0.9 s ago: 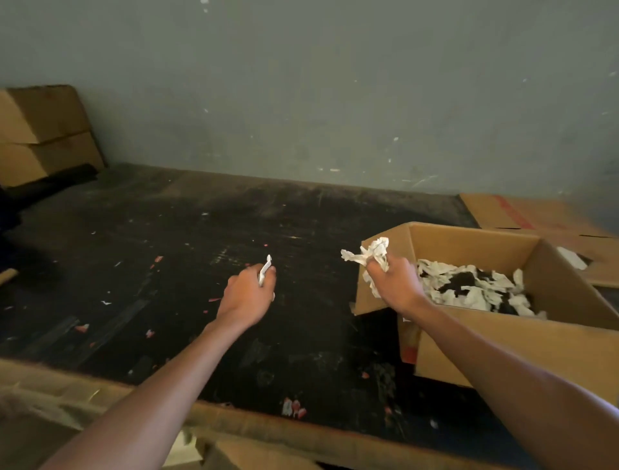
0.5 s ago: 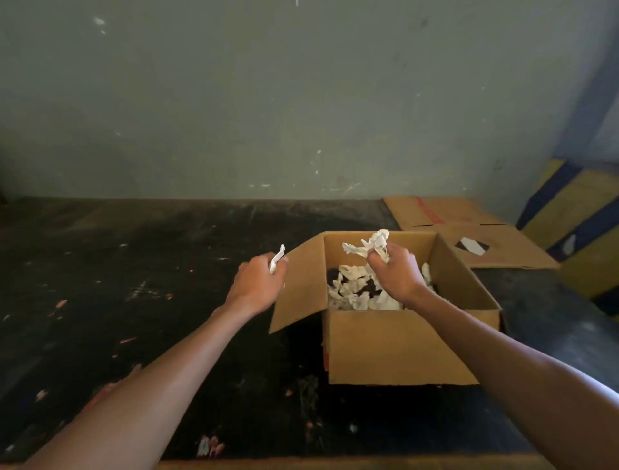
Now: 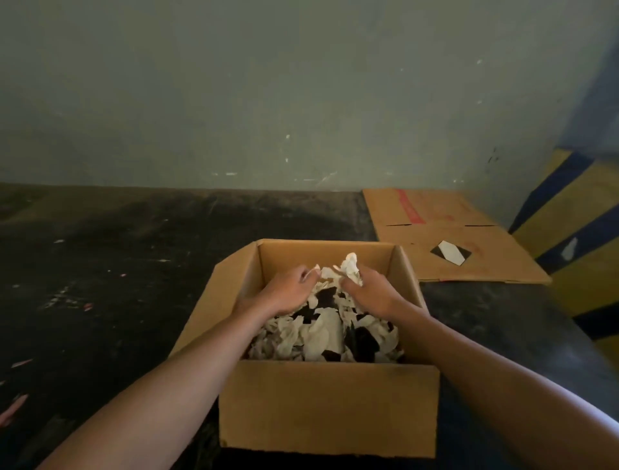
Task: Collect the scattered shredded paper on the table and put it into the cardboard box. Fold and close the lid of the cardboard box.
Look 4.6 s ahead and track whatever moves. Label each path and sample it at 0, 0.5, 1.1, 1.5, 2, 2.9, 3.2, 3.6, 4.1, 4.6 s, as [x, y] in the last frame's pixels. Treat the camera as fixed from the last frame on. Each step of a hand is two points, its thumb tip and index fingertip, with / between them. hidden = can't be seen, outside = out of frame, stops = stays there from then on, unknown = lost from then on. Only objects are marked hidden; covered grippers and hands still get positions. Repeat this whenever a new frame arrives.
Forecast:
cardboard box with red print and white label: [327, 339] [327, 339] [327, 339] [327, 339] [327, 339] [323, 337] [329, 329] [335, 345] [333, 355] [340, 367]
left hand: [319, 267]/[314, 273] [316, 297]/[311, 293] [338, 306]/[320, 278] [347, 321]/[329, 291] [327, 355]/[324, 336] [343, 382]/[337, 369] [341, 375]/[333, 363] [348, 372]/[333, 367] [204, 370]/[161, 376] [211, 340]/[194, 315]
right hand: [340, 276]/[340, 271] [349, 271]/[348, 273] [345, 282]/[351, 280] [345, 297]/[356, 284] [346, 348]/[349, 337] [458, 317]/[461, 314] [455, 361]/[444, 367] [495, 304]/[516, 287] [366, 387]/[365, 340] [425, 355]/[406, 328]

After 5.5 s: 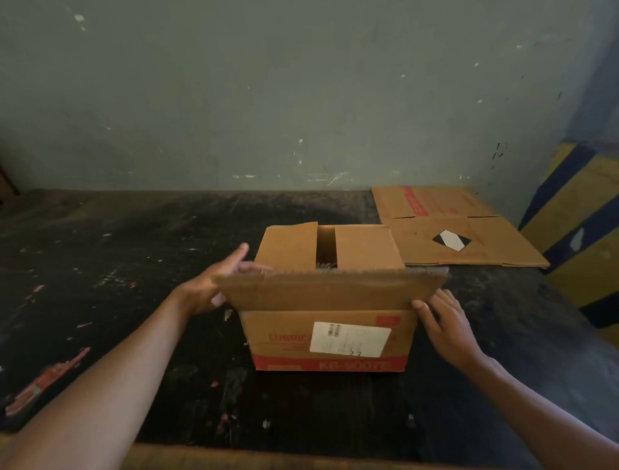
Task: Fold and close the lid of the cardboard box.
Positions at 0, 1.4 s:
left hand: [249, 246]/[273, 272] [279, 249]/[261, 240]
right hand: [414, 300]/[406, 302] [396, 173]/[379, 179]

